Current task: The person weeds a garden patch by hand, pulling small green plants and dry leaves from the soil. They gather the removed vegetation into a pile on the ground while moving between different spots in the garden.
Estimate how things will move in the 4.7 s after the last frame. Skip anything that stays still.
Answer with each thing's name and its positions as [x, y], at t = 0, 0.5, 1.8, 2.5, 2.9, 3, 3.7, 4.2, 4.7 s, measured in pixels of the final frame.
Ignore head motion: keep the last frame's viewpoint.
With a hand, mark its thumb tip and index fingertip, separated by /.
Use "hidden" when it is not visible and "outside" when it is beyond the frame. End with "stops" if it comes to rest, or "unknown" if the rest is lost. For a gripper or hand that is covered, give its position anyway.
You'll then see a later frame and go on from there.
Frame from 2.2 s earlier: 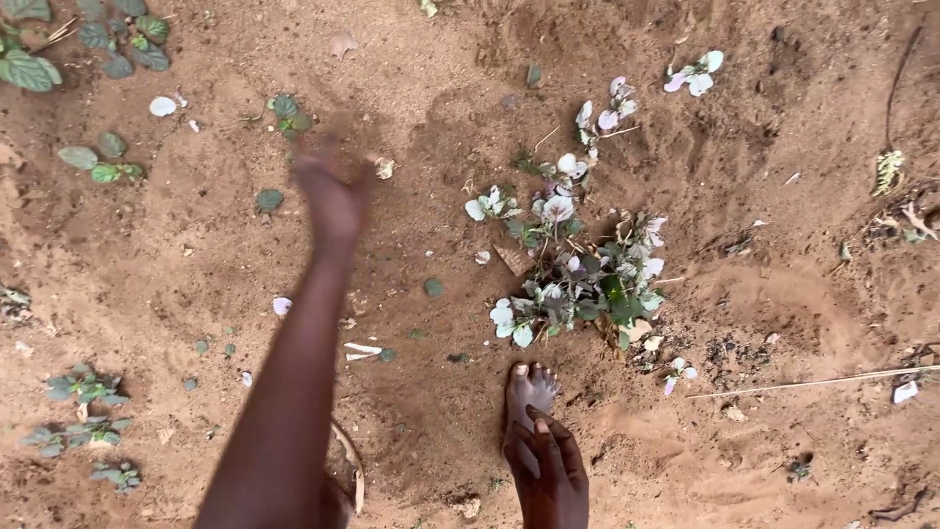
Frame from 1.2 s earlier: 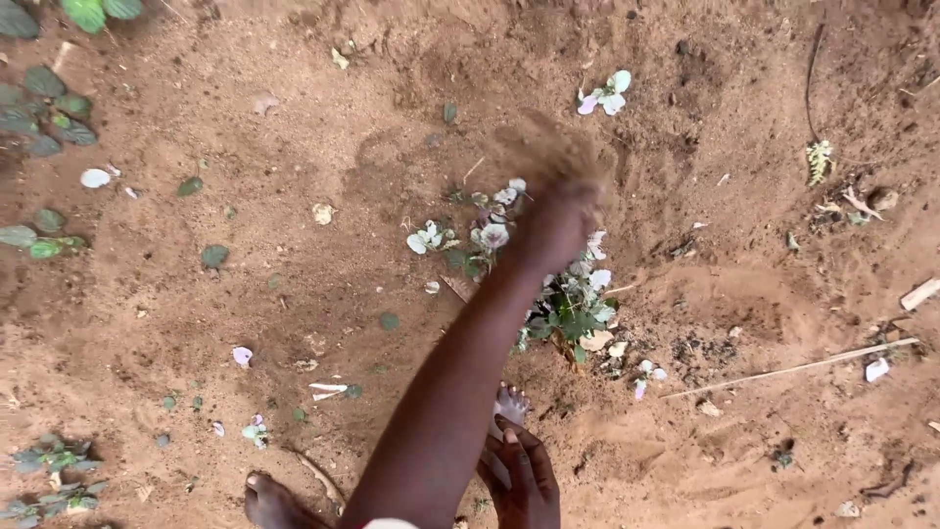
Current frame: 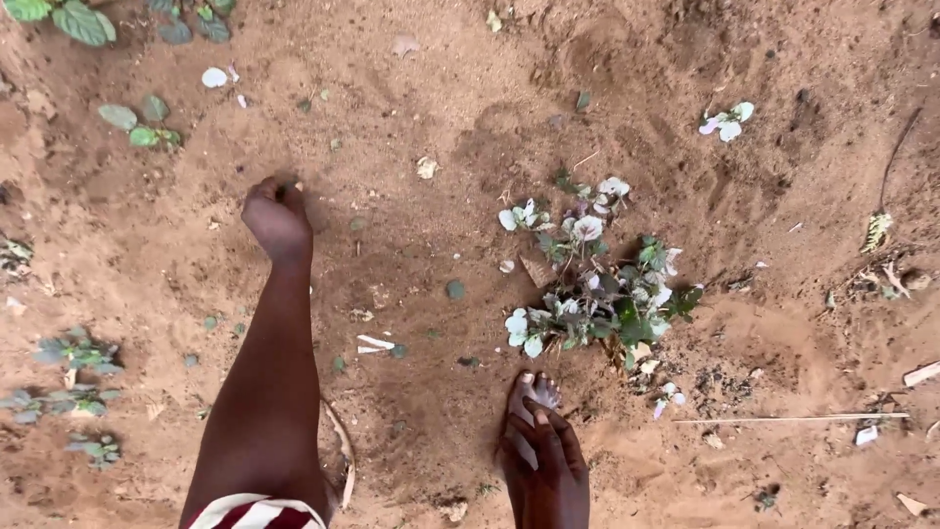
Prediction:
pale lilac leaf: hidden [308, 299] [306, 342] [434, 338] hidden hidden hidden hidden hidden
round green leaf: [455, 289] [455, 289] [455, 289] [455, 289] [455, 289] [455, 289] [403, 322] hidden hidden
left hand: [289, 195]/[293, 184] [304, 314]/[300, 291] [324, 346]/[311, 331] [444, 341]/[436, 321] [458, 316]/[463, 306] [457, 300]/[459, 289] [398, 332]/[393, 313] [387, 358]/[359, 355] [485, 313]/[484, 309]
right hand: [544, 424]/[532, 415] [538, 436]/[529, 426] [517, 445]/[508, 432] [525, 445]/[515, 431] [528, 443]/[517, 431] [531, 442]/[520, 429] [539, 443]/[527, 428] [543, 444]/[530, 430] [549, 440]/[536, 427]

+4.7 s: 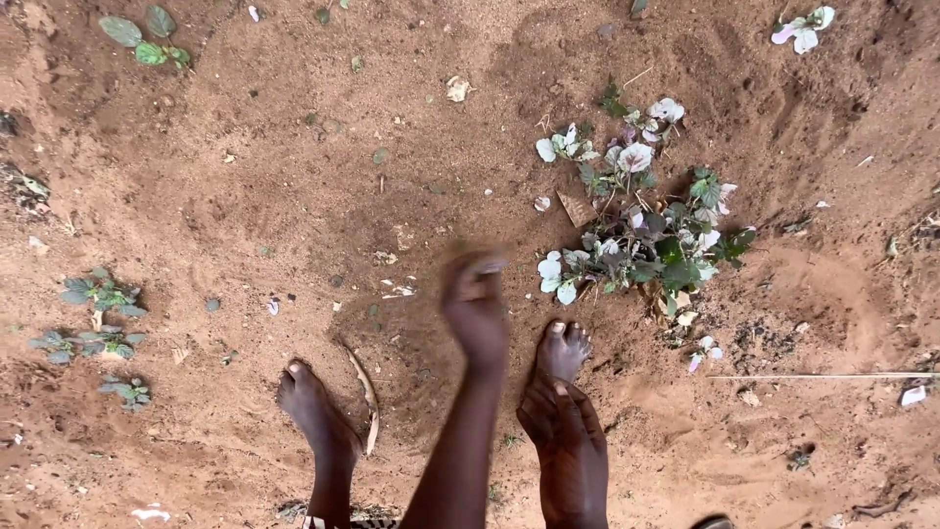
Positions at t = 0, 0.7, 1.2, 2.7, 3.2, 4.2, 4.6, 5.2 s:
pile of green and pale leafy weeds: [646, 235] [667, 234] [711, 237] [567, 294] [567, 294] hidden hidden hidden
bunch of green weeds with a dry strip: [126, 391] [126, 391] [126, 391] [126, 391] [126, 391] [193, 451] [221, 415] [146, 429]
green leafy weed: [103, 292] [103, 292] [103, 292] [103, 292] [103, 292] [103, 292] [180, 329] [181, 328]
left hand: [502, 262]/[503, 256] [677, 237]/[658, 197] [644, 244]/[642, 193] [202, 405]/[183, 390] [200, 453]/[184, 439] [240, 423]/[224, 410] [244, 393]/[252, 392] [153, 425]/[169, 407]
right hand: [566, 397]/[552, 383] [574, 400]/[567, 376] [611, 389]/[590, 373] [326, 413]/[328, 387] [167, 480]/[159, 456] [167, 394]/[146, 389] [203, 335]/[177, 314] [189, 331]/[196, 316]

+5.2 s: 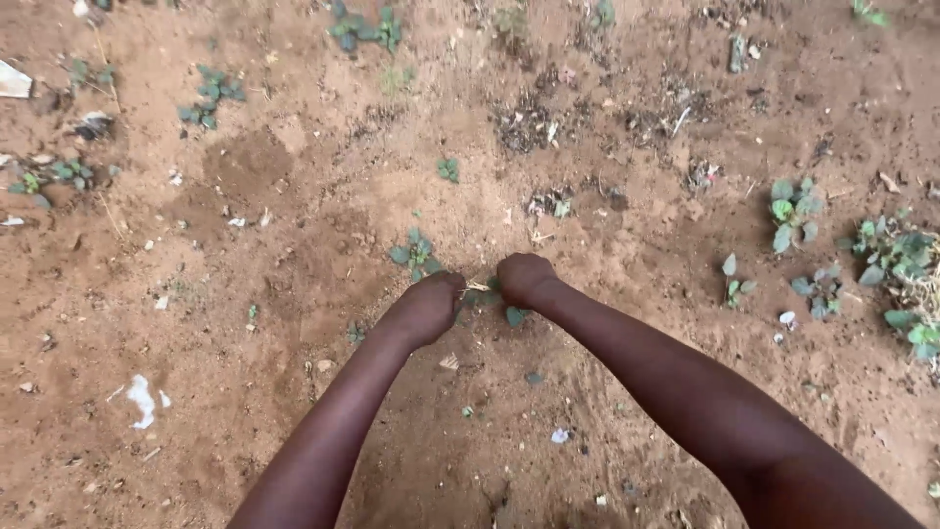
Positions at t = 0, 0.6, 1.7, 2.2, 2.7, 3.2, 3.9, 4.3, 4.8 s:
bunch of green weeds with a dry strip: [452, 291] [454, 282] [414, 244] [397, 358] [415, 351] [521, 244] [627, 228] [775, 222] [715, 332]
green rosette weed: [416, 254] [416, 254] [405, 238] hidden hidden hidden hidden hidden hidden
green leafy weed: [511, 287] [497, 284] [541, 275] [541, 275] [541, 275] hidden hidden hidden hidden
tiny green weed: [448, 169] [448, 169] [448, 169] [483, 177] [502, 187] [598, 238] hidden hidden hidden
green sprig with oval leaves: [734, 282] [734, 282] [734, 282] [734, 282] [734, 282] [734, 282] [752, 300] [714, 304] [866, 338]
left hand: [456, 295]/[459, 299] [466, 300]/[454, 298] [416, 257]/[420, 257] [413, 373]/[406, 373] [428, 359]/[428, 363] [531, 223]/[532, 226] [648, 237]/[643, 230] [776, 245]/[786, 228] [747, 322]/[738, 319]
right hand: [509, 292]/[512, 291] [510, 284]/[498, 292] [513, 221]/[513, 215] [502, 181]/[491, 170] [525, 182]/[510, 195] [616, 243]/[608, 237] [766, 304]/[762, 310] [705, 315]/[708, 309] [884, 341]/[888, 332]

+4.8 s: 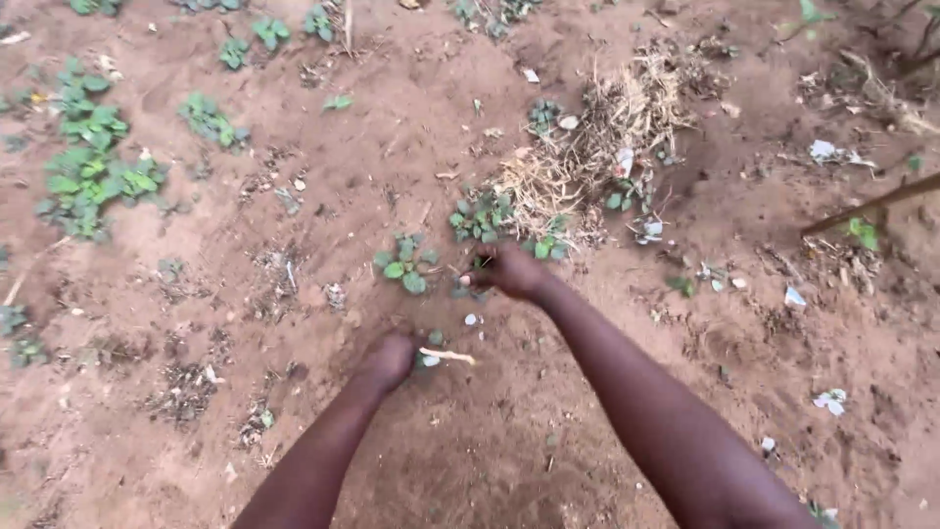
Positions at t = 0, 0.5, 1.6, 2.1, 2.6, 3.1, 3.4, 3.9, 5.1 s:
bunch of green weeds with a dry strip: [426, 351] [423, 353] [395, 339] [365, 325] [365, 340] [368, 341] [366, 339] [373, 339] [370, 346]
dark grey-green weed: [473, 284] [473, 284] [455, 212] [373, 297] hidden hidden hidden hidden hidden
broad-leaved bright green weed: [407, 263] [407, 263] [407, 263] [407, 263] [424, 201] [421, 224] [420, 242] [386, 345] hidden
left hand: [415, 341]/[417, 337] [413, 356]/[410, 342] [399, 333]/[403, 332] [377, 311]/[382, 312] [372, 330]/[376, 326] [375, 330]/[375, 329] [372, 324]/[377, 325] [381, 325]/[374, 322] [373, 329]/[365, 334]
right hand: [473, 272]/[472, 261] [489, 255]/[486, 247] [463, 231]/[474, 241] [387, 332]/[390, 327] [417, 233]/[410, 211] [427, 229]/[425, 244] [423, 238]/[420, 247] [456, 270]/[458, 250] [421, 257]/[415, 251]

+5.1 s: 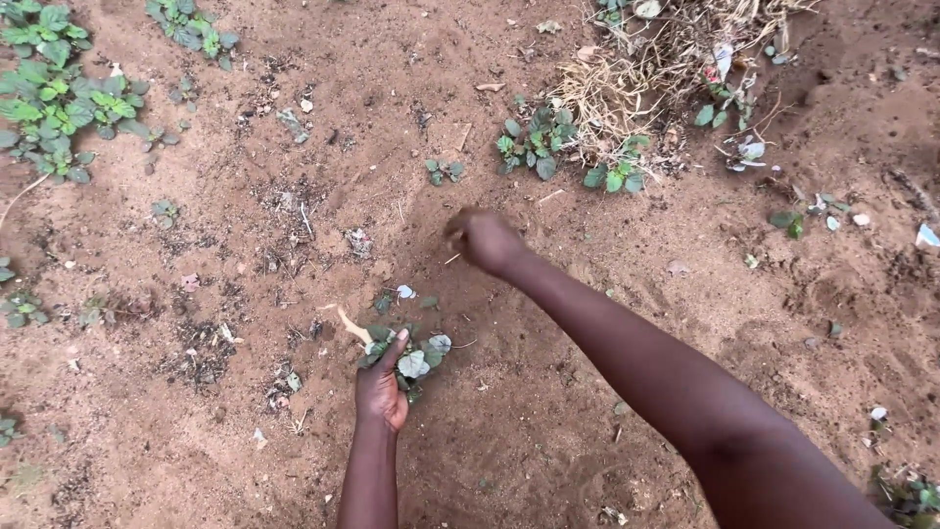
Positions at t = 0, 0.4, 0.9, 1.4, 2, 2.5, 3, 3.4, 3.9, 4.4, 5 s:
bunch of green weeds with a dry strip: [404, 357] [378, 365] [381, 369] [380, 369] [389, 384] [397, 362] [411, 353] [420, 352] [422, 362] [426, 353] [398, 349]
small bright green weed: [615, 172] [615, 172] [615, 172] [615, 172] [615, 172] [615, 172] [615, 172] [623, 146] [627, 163] [586, 209] hidden
tangle of dry straw: [602, 100] [602, 100] [602, 100] [602, 100] [602, 100] [602, 100] [602, 100] [602, 100] [602, 100] [592, 128] [616, 114]
left hand: [405, 340]/[396, 342] [378, 344]/[384, 345] [379, 351]/[384, 350] [377, 352]/[383, 353] [387, 365]/[396, 366] [396, 343]/[401, 338] [407, 340]/[413, 331] [415, 339]/[423, 334] [418, 351]/[426, 344] [424, 338]/[430, 332] [396, 332]/[399, 325]
right hand: [454, 253]/[445, 245] [465, 212]/[453, 223] [465, 196]/[457, 203] [449, 218]/[442, 219] [449, 177]/[437, 178] [437, 203]/[430, 196] [510, 249]/[488, 219] [608, 158]/[604, 159] [628, 173]/[615, 176] [584, 208]/[554, 211] [512, 198]/[498, 185]

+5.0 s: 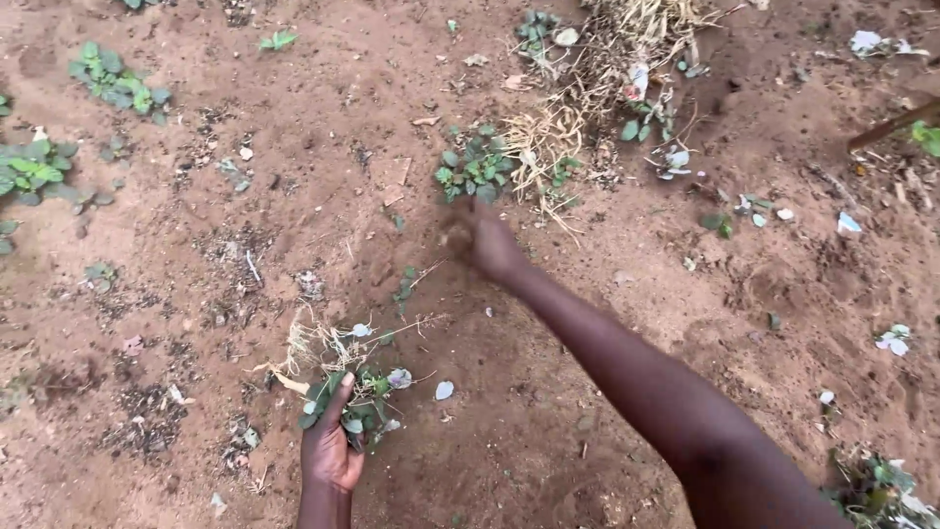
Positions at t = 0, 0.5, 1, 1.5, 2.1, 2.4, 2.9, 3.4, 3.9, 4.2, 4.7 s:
bunch of green weeds with a dry strip: [352, 404] [352, 416] [363, 410] [367, 403] [332, 401] [251, 438] [270, 473] [287, 461] [316, 440] [314, 447] [325, 448]
dark green leafy weed clump: [473, 165] [480, 163] [474, 190] [376, 401] hidden hidden hidden hidden hidden hidden hidden
tangle of dry straw: [543, 154] [543, 154] [517, 160] [364, 308] [359, 321] [305, 349] [309, 386] [307, 377] [320, 358] stops
left hand: [348, 386]/[352, 378] [352, 396]/[358, 395] [363, 396]/[369, 391] [336, 374]/[363, 362] [332, 387]/[336, 378] [242, 437]/[241, 413] [267, 468]/[284, 444] [279, 456]/[294, 437] [316, 433]/[310, 426] [321, 433]/[320, 430] [335, 433]/[331, 431]
right hand: [451, 240]/[437, 229] [461, 191]/[462, 166] [469, 192]/[467, 202] [379, 394]/[369, 395] [480, 197]/[461, 174] [486, 166]/[487, 162] [504, 189]/[482, 191] [532, 196]/[531, 186] [542, 194]/[534, 196] [539, 190]/[532, 191] [550, 175]/[543, 171]

